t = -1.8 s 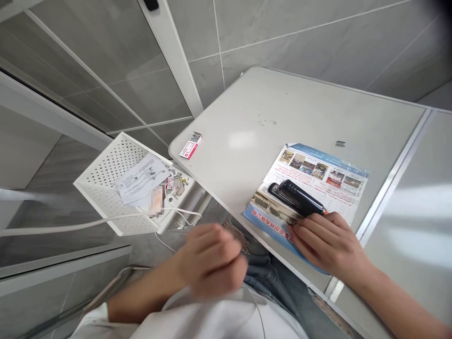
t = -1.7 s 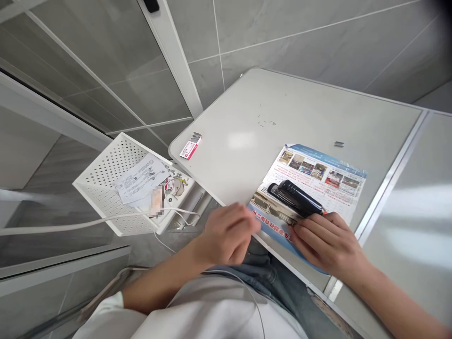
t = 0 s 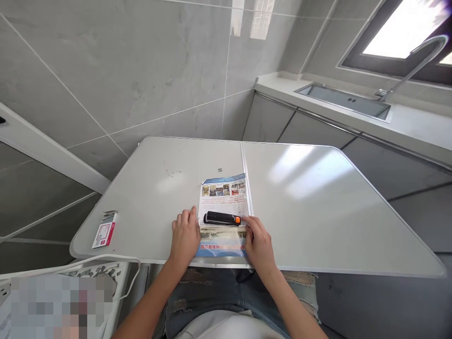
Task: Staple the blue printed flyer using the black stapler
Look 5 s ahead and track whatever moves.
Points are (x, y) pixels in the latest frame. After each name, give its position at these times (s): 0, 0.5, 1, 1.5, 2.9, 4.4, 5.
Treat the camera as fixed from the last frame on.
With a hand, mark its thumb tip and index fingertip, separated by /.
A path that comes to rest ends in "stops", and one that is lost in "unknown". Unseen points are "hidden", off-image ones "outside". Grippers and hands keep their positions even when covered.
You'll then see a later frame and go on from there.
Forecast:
blue printed flyer: (223, 215) (254, 214) (255, 214) (257, 215) (253, 212) stops
black stapler with orange button: (222, 218) (222, 218) (222, 218) (222, 218) (222, 218) (247, 219) (248, 221)
left hand: (195, 220)/(197, 208) (230, 226)/(226, 210) (229, 226)/(229, 210) (229, 227)/(228, 212) (228, 225)/(228, 211) (236, 221)/(236, 213) (238, 222)/(235, 216)
right hand: (250, 228)/(240, 219) (281, 225)/(274, 217) (278, 224)/(274, 225) (278, 221)/(274, 223) (280, 220)/(276, 223) (264, 223)/(265, 220) (265, 221)/(267, 221)

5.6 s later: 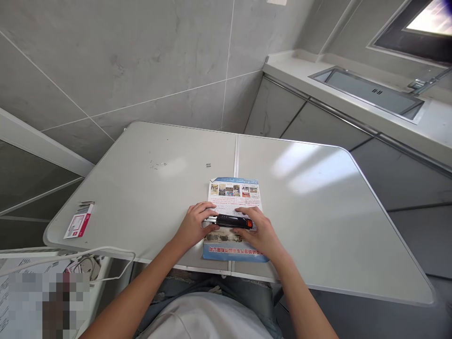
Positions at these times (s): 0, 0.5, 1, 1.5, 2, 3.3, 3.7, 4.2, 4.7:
black stapler with orange button: (233, 221) (232, 230) (236, 228) (237, 218) (233, 217) (238, 219) (238, 219) (237, 218) (249, 187)
small strip of staples: (208, 166) (208, 166) (208, 166) (208, 166) (208, 166) (265, 173) stops
left hand: (219, 225)/(217, 217) (197, 213)/(208, 210) (200, 216)/(205, 212) (194, 213)/(200, 212) (221, 239)/(227, 242) (209, 172)/(213, 171) (207, 170)/(212, 172) (213, 172)/(216, 169) (218, 181)/(225, 178)
right hand: (236, 227)/(236, 212) (232, 243)/(219, 245) (233, 245)/(224, 248) (240, 224)/(239, 215) (235, 233)/(232, 226) (268, 174)/(264, 176) (252, 194)/(253, 196) (238, 229)/(238, 218) (250, 191)/(248, 183)

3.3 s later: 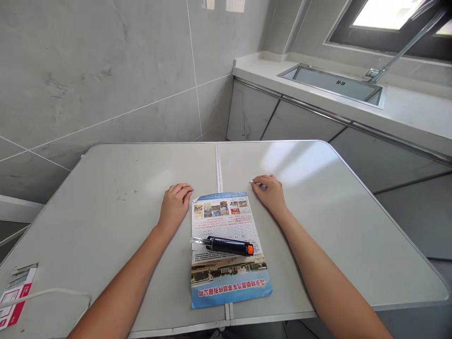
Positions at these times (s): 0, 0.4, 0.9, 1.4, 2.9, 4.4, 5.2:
black stapler with orange button: (229, 246) (229, 246) (229, 245) (236, 205) (242, 205) (264, 195) (264, 230)
small strip of staples: (252, 183) (267, 170) stops
left hand: (189, 192)/(194, 190) (186, 192)/(192, 193) (193, 194)/(196, 189) (199, 204)/(206, 201) (205, 209)/(213, 209) (217, 221)/(215, 196) (216, 219)/(214, 196)
right hand: (255, 183)/(251, 185) (239, 216)/(241, 215) (230, 261)/(229, 246) (237, 210)/(233, 201) (243, 209)/(238, 200) (262, 198)/(257, 191) (267, 234)/(256, 233)

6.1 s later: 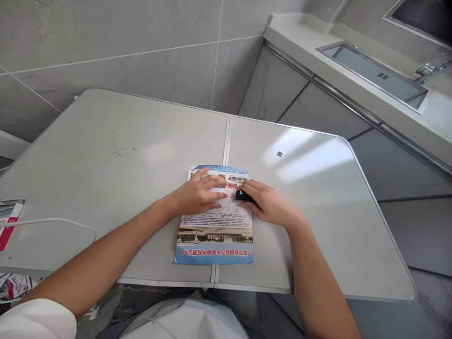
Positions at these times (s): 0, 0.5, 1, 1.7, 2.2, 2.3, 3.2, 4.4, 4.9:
blue printed flyer: (216, 212) (217, 212) (217, 211) (216, 210) (215, 209) (213, 210) (258, 215) (252, 226) (242, 229)
black stapler with orange button: (249, 197) (247, 197) (245, 198) (248, 197) (268, 198) (272, 192) (265, 211) (191, 207) (191, 207)
left hand: (220, 204)/(228, 197) (221, 211)/(231, 206) (221, 211)/(232, 207) (219, 210)/(230, 209) (217, 208)/(225, 207) (218, 203)/(225, 202) (197, 160)/(204, 171) (225, 192)/(234, 182) (202, 202)/(210, 191)
right hand: (243, 202)/(236, 197) (240, 200)/(233, 197) (239, 200)/(238, 202) (241, 202)/(236, 203) (265, 201)/(270, 205) (273, 195)/(277, 200) (266, 215)/(270, 216) (248, 166)/(239, 156) (195, 163)/(184, 152)

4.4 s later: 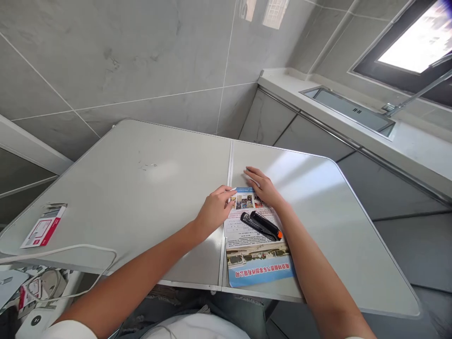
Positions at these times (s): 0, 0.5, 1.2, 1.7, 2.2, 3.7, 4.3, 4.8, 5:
blue printed flyer: (256, 233) (247, 235) (223, 229) (195, 220) (194, 222) (197, 217) stops
left hand: (232, 202)/(239, 193) (211, 210)/(218, 201) (193, 203)/(199, 194) (174, 187)/(182, 181) (195, 179)/(198, 181) stops
right hand: (251, 180)/(243, 172) (206, 177)/(197, 169) (253, 241)/(251, 218) (205, 265)/(212, 234) (211, 259)/(214, 232) (234, 184)/(234, 182) stops

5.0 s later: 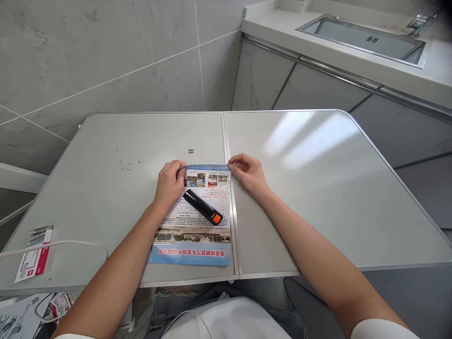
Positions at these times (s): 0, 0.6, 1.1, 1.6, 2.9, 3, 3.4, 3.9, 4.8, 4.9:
blue printed flyer: (197, 211) (196, 210) (197, 211) (191, 209) (191, 208) (191, 208) (192, 209) (189, 209) (183, 210) (184, 208)
left hand: (184, 168)/(188, 170) (184, 168)/(188, 171) (183, 170)/(187, 172) (173, 169)/(178, 170) (190, 172)/(195, 170) (187, 170)/(193, 166) (184, 168)/(189, 168) (182, 167)/(187, 168) stops
right hand: (229, 165)/(229, 164) (226, 166)/(222, 166) (224, 169)/(219, 163) (219, 180)/(214, 181) (216, 191)/(221, 195) (216, 191)/(222, 195) (223, 174)/(227, 183) (229, 223)/(229, 227) (224, 218)/(218, 222) (226, 219)/(218, 223)

